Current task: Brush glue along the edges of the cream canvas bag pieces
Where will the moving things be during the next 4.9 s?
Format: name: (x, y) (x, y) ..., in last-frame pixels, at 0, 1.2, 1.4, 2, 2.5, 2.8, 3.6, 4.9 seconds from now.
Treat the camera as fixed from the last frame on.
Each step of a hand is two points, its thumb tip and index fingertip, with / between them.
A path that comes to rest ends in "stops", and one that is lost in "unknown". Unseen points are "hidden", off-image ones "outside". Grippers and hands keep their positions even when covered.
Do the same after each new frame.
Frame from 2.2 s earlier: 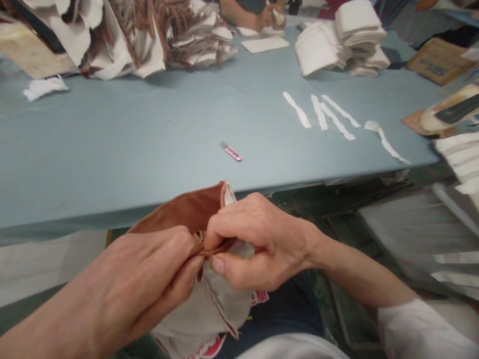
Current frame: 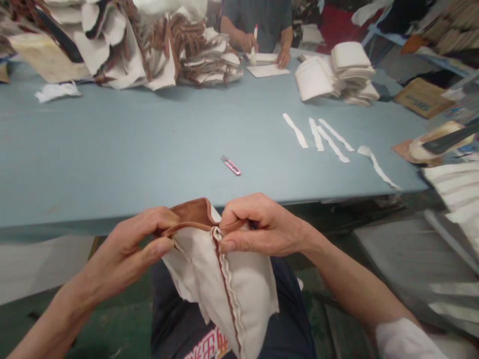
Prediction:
cream canvas bag with brown lining: (225, 274) (218, 272) (218, 272) (218, 272) (218, 275) (217, 276) (226, 282) (221, 284)
right hand: (212, 256)/(226, 246) (200, 237)/(212, 233) (200, 241)/(211, 231) (207, 231)/(206, 234) (204, 240)/(207, 242) (201, 247)/(203, 248) (196, 251)/(208, 251) (209, 238)/(211, 247)

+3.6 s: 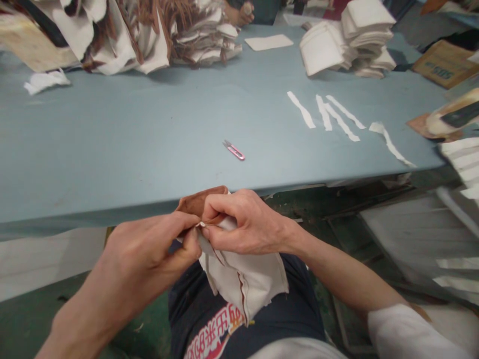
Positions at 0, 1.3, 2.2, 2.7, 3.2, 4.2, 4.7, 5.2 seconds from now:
cream canvas bag with brown lining: (238, 261) (233, 263) (228, 260) (228, 258) (231, 249) (227, 251) (254, 258) (263, 254)
left hand: (188, 232)/(196, 237) (215, 232)/(201, 250) (195, 232)/(195, 250) (183, 231)/(194, 231) unknown
right hand: (206, 233)/(217, 233) (218, 220)/(220, 229) (200, 237)/(214, 233) (205, 232)/(214, 228) (200, 230)/(204, 233) (228, 240)/(226, 253) (219, 271)/(242, 243) (234, 270)/(249, 239)

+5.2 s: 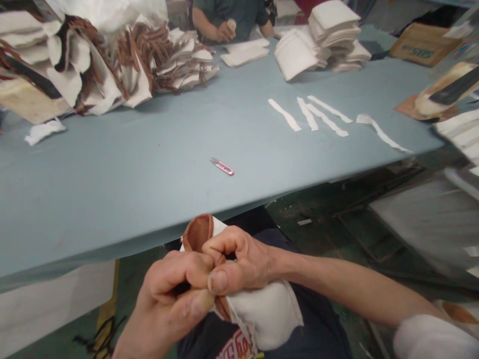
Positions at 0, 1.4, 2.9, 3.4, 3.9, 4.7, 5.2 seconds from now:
cream canvas bag with brown lining: (243, 294) (200, 297) (216, 301) (216, 305) (210, 328) (204, 327) (195, 304)
left hand: (213, 295)/(202, 317) (159, 280)/(154, 294) (199, 249)/(203, 250) (191, 240)/(191, 254) (174, 267)/(165, 294) (163, 279)/(172, 281) unknown
right hand: (203, 327)/(234, 272) (207, 324)/(226, 269) (197, 254)/(213, 246) (189, 257)/(211, 247) (184, 286)/(204, 268) (185, 275)/(199, 274) (180, 276)/(185, 275)

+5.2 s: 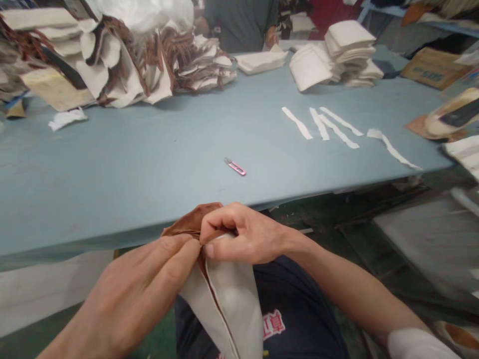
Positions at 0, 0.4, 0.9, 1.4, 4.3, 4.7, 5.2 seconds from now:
cream canvas bag with brown lining: (221, 284) (225, 290) (220, 287) (238, 290) (231, 202) (212, 260) (226, 283)
white fabric strip: (297, 123) (297, 123) (297, 123) (297, 123) (244, 152) (233, 219) (242, 234)
right hand: (207, 257)/(210, 257) (207, 251)/(214, 253) (215, 258)/(218, 261) (228, 254)/(227, 258) (245, 141)/(246, 158) (213, 207)/(229, 219) (223, 228)/(237, 234)

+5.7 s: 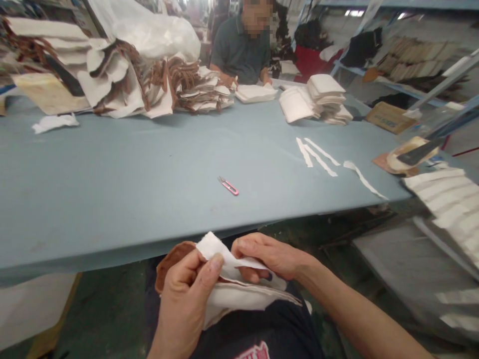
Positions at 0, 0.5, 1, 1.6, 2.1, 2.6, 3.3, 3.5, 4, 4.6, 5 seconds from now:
cream canvas bag with brown lining: (228, 291) (237, 286) (234, 276) (227, 288) (224, 290) (223, 290) (215, 299) (211, 311) (209, 292) (205, 292) (204, 290)
white fabric strip: (228, 259) (227, 249) (232, 234) (215, 243) (222, 262) (222, 255) (217, 269) (211, 302) (226, 284) (221, 286) (219, 283)
left hand: (225, 255)/(225, 260) (237, 256)/(231, 281) (223, 250)/(219, 257) (224, 254)/(224, 262) (208, 267)/(211, 287) (185, 268)/(207, 271) (202, 298)/(193, 311) (191, 326)/(190, 334) (195, 283)/(198, 305) (199, 280)/(195, 317) (197, 277)/(187, 320)
right hand: (236, 239)/(240, 270) (225, 247)/(225, 253) (238, 234)/(234, 244) (229, 252)/(214, 245) (235, 250)/(218, 242) (216, 253)/(218, 253) (210, 267)/(218, 274) (205, 303)/(214, 306) (223, 281)/(227, 288) (212, 286)/(223, 288) (210, 285)/(221, 286)

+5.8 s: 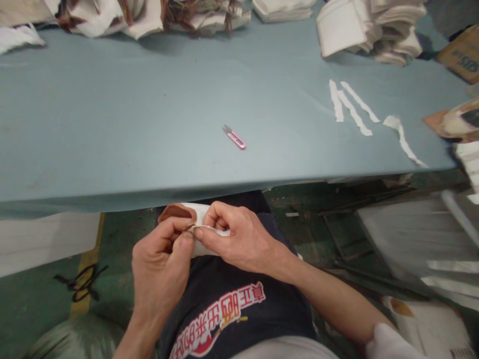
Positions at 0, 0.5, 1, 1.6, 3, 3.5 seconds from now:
cream canvas bag with brown lining: (196, 231) (203, 234) (202, 243) (211, 259) (220, 255) (218, 254)
white fabric strip: (210, 231) (206, 235) (198, 240) (198, 269) (210, 257) (204, 252)
left hand: (189, 232)/(194, 237) (191, 236)/(200, 228) (187, 229)/(191, 231) (174, 251)/(176, 253) (196, 236)/(185, 252) (194, 237)/(190, 251)

